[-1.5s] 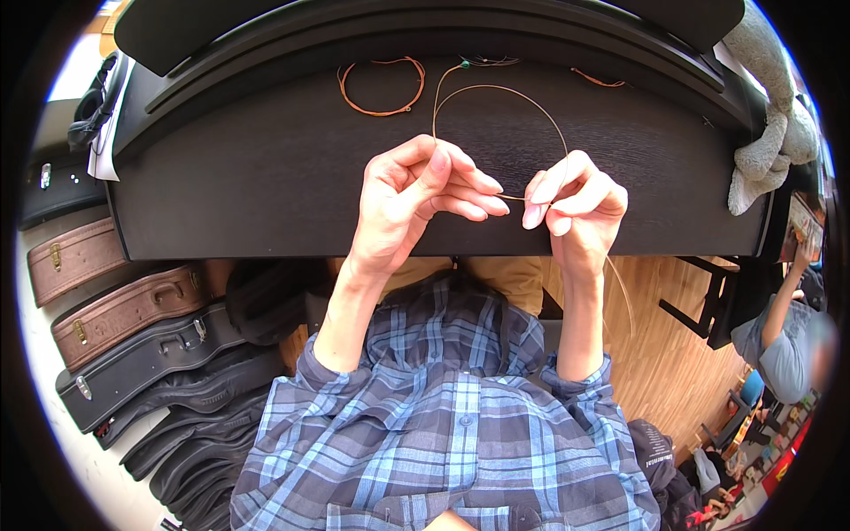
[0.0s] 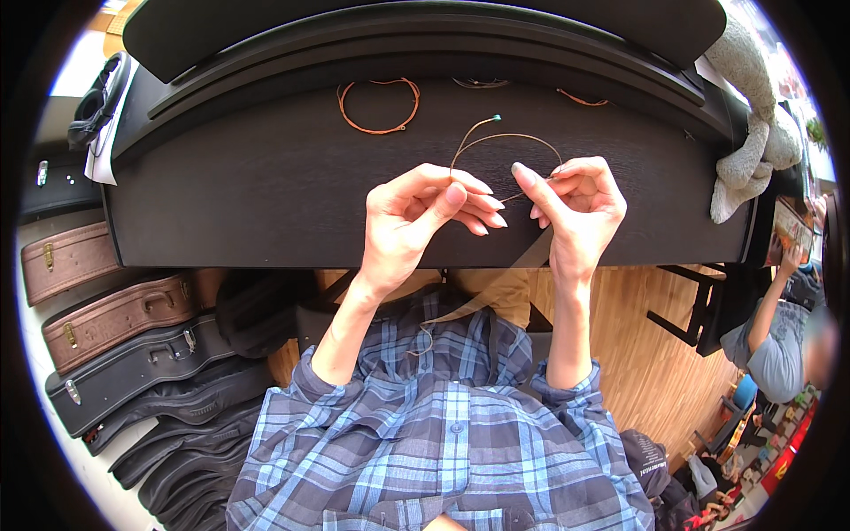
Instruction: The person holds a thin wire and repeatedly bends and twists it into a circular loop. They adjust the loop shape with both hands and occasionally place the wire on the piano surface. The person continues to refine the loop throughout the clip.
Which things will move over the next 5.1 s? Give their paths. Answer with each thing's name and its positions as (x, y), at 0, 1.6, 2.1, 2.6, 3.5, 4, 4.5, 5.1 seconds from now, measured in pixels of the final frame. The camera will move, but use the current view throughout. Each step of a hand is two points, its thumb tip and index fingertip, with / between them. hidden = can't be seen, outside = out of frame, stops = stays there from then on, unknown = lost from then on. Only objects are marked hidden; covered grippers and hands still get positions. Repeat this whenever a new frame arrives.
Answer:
thin bronze guitar string with green ball end: (506, 166) (485, 174) (427, 156) (410, 156) (415, 157) (445, 159) (433, 157) (435, 161)
left hand: (461, 190)/(482, 187) (427, 176)/(450, 186) (348, 160)/(385, 155) (330, 162)/(358, 162) (353, 159)/(382, 162) (392, 157)/(418, 166) stops
right hand: (521, 177)/(556, 170) (607, 179)/(593, 162) (659, 187)/(623, 207) (668, 199)/(645, 217) (623, 188)/(599, 196) (639, 217)/(668, 221) (488, 193)/(499, 177) (575, 168)/(570, 174)

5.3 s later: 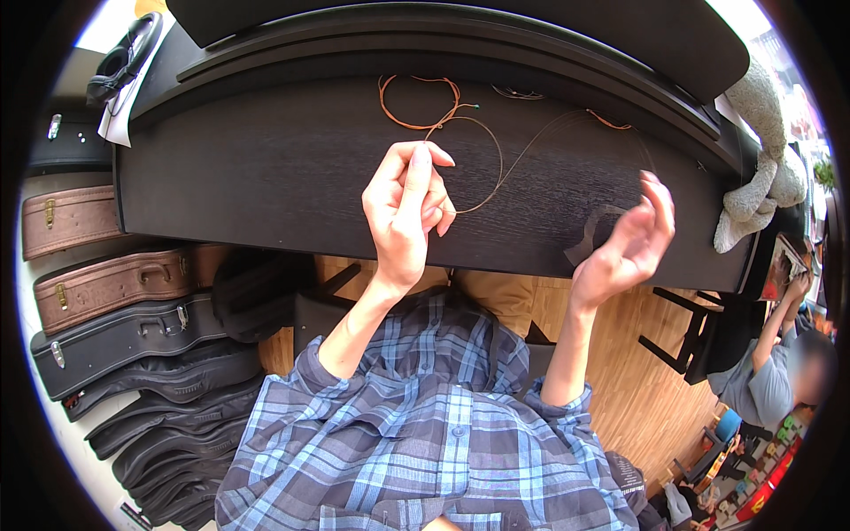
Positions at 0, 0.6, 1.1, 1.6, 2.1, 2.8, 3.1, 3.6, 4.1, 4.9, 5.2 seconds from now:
thin bronze guitar string with green ball end: (462, 165) (457, 161) (484, 159) (507, 151) (509, 162) (525, 162) (532, 165) (545, 174) (538, 177) (499, 151) (479, 152)
left hand: (419, 152)/(447, 164) (403, 148)/(434, 158) (428, 150)/(456, 153) (509, 207)/(510, 169) (490, 212)/(487, 196) (499, 206)/(498, 189) (504, 210)/(506, 197) (509, 214)/(513, 199) (506, 213)/(508, 200) (461, 174)/(465, 167) (426, 155)/(447, 149)
right hand: (645, 210)/(651, 194) (547, 202)/(554, 167) (525, 199)/(548, 191) (538, 195)/(558, 193) (529, 194)/(548, 189) (547, 198)/(548, 185) (555, 204)/(555, 185) (560, 200)/(569, 199) (559, 201)/(579, 184) (558, 197)/(618, 172) (583, 224)/(600, 162)

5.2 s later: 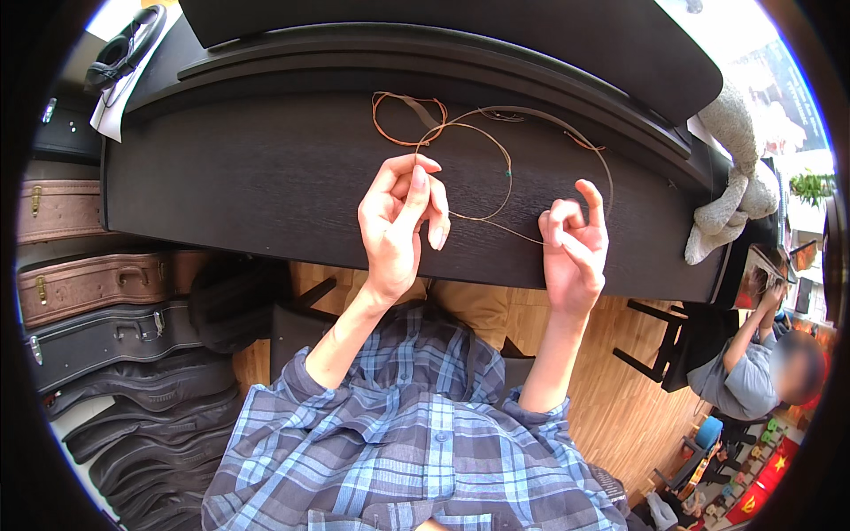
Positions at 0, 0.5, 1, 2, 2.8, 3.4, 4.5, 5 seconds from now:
thin bronze guitar string with green ball end: (466, 171) (460, 168) (450, 162) (486, 168) (485, 169) (494, 174) (496, 200) (499, 202)
left hand: (417, 172)/(436, 167) (403, 168)/(426, 159) (411, 168)/(434, 166) (468, 211)/(471, 190) (461, 201)/(451, 205) (458, 199)/(447, 207) (458, 204)/(459, 199) (462, 206)/(460, 205)
right hand: (560, 241)/(577, 183) (647, 236)/(636, 235) (596, 209)/(633, 176) (528, 206)/(544, 201) (578, 235)/(567, 230) (590, 224)/(588, 214) (525, 208)/(544, 199) (523, 213)/(553, 196)

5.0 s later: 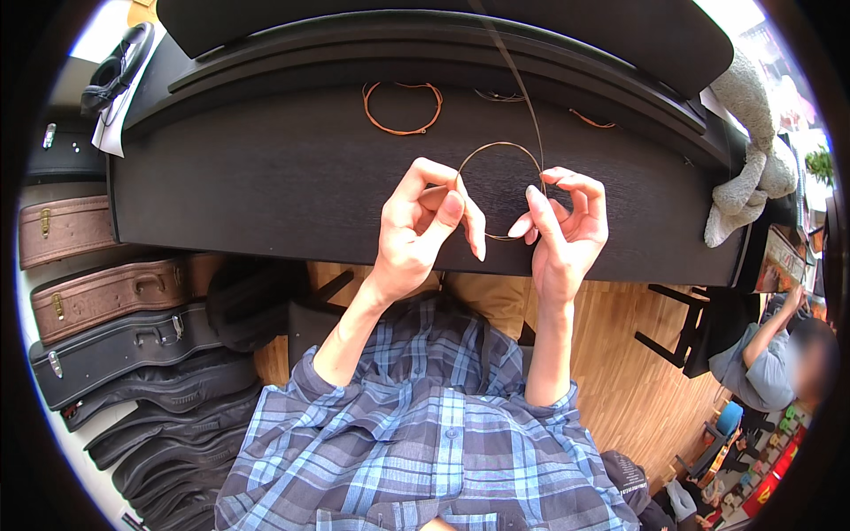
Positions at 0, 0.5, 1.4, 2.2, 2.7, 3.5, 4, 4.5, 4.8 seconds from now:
thin bronze guitar string with green ball end: (501, 190) (502, 190) (472, 159) (449, 165) (445, 160) (461, 169) (507, 182) (484, 169) (490, 168)
left hand: (460, 197)/(459, 195) (459, 198)/(460, 194) (415, 179)/(428, 179) (389, 164)/(405, 173) (384, 163)/(405, 169) (394, 167)/(426, 162) (471, 220)/(476, 218) (451, 189)/(457, 196) (460, 177)/(467, 186)
right hand: (529, 200)/(560, 180) (529, 197)/(559, 174) (556, 184)/(586, 151) (636, 206)/(606, 222) (648, 212)/(635, 218) (545, 214)/(552, 200) (563, 207)/(566, 198) (574, 225)/(581, 221) (574, 244)/(578, 236)

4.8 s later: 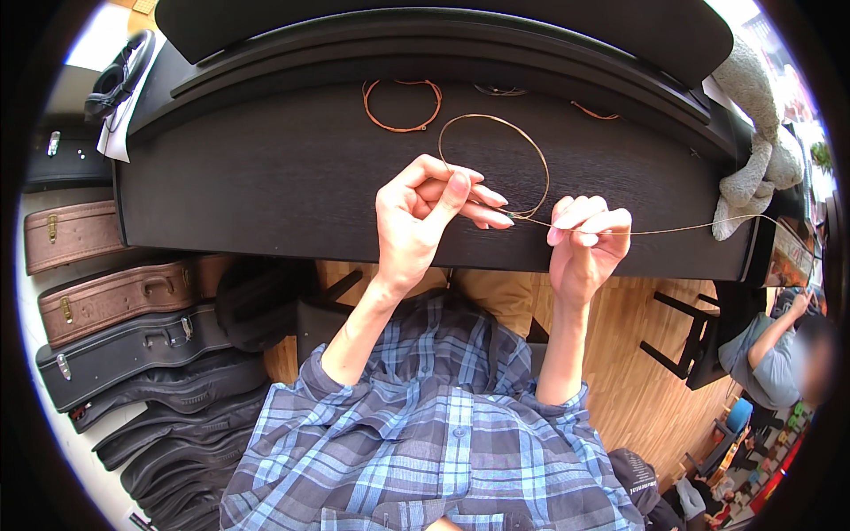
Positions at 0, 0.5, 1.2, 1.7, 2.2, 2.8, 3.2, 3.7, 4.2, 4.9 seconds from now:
thin bronze guitar string with green ball end: (493, 165) (514, 179) (523, 188) (528, 194) (523, 193) (525, 206) (512, 183) (502, 173) (479, 167) (469, 163)
left hand: (462, 173)/(470, 183) (477, 184)/(486, 184) (481, 195)/(496, 190) (479, 195)/(494, 191) (478, 192)/(492, 192) (482, 205)/(497, 204) (465, 195)/(486, 196) (445, 177)/(470, 178) (419, 164)/(449, 166) (402, 163)/(435, 166)
right hand: (579, 239)/(583, 232) (547, 243)/(552, 232) (538, 204)/(557, 206) (537, 207)/(558, 205) (531, 214)/(555, 199) (529, 224)/(557, 211) (554, 195)/(584, 155) (573, 197)/(617, 164) (632, 207)/(630, 171) (576, 209)/(606, 164)

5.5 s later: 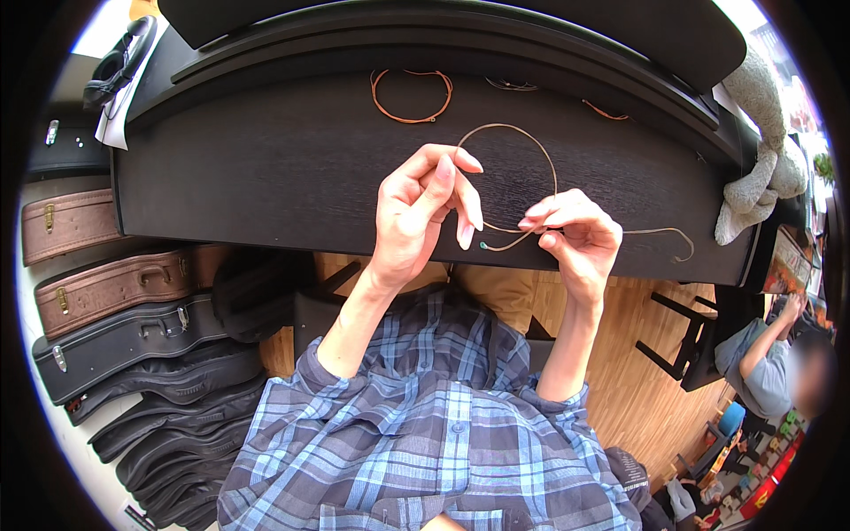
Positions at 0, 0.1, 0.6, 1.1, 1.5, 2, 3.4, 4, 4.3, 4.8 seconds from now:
thin bronze guitar string with green ball end: (506, 178) (515, 181) (532, 178) (526, 168) (528, 161) (529, 164) (523, 150) (514, 154) (513, 157) (529, 193)
left hand: (438, 160)/(475, 168) (456, 176)/(483, 169) (515, 243)/(519, 213) (510, 229)/(518, 197) (506, 219)/(503, 180) (501, 208)/(497, 186) (498, 190)/(498, 182) (470, 183)/(480, 183) (466, 181)/(477, 185) (479, 191)/(489, 196)
right hand: (532, 238)/(545, 222) (537, 234)/(549, 222) (543, 221)/(557, 217) (545, 217)/(557, 203) (547, 218)/(558, 194) (544, 222)/(555, 209) (538, 201)/(547, 183) (562, 212)/(562, 199) (585, 222)/(577, 215) (548, 218)/(558, 203)

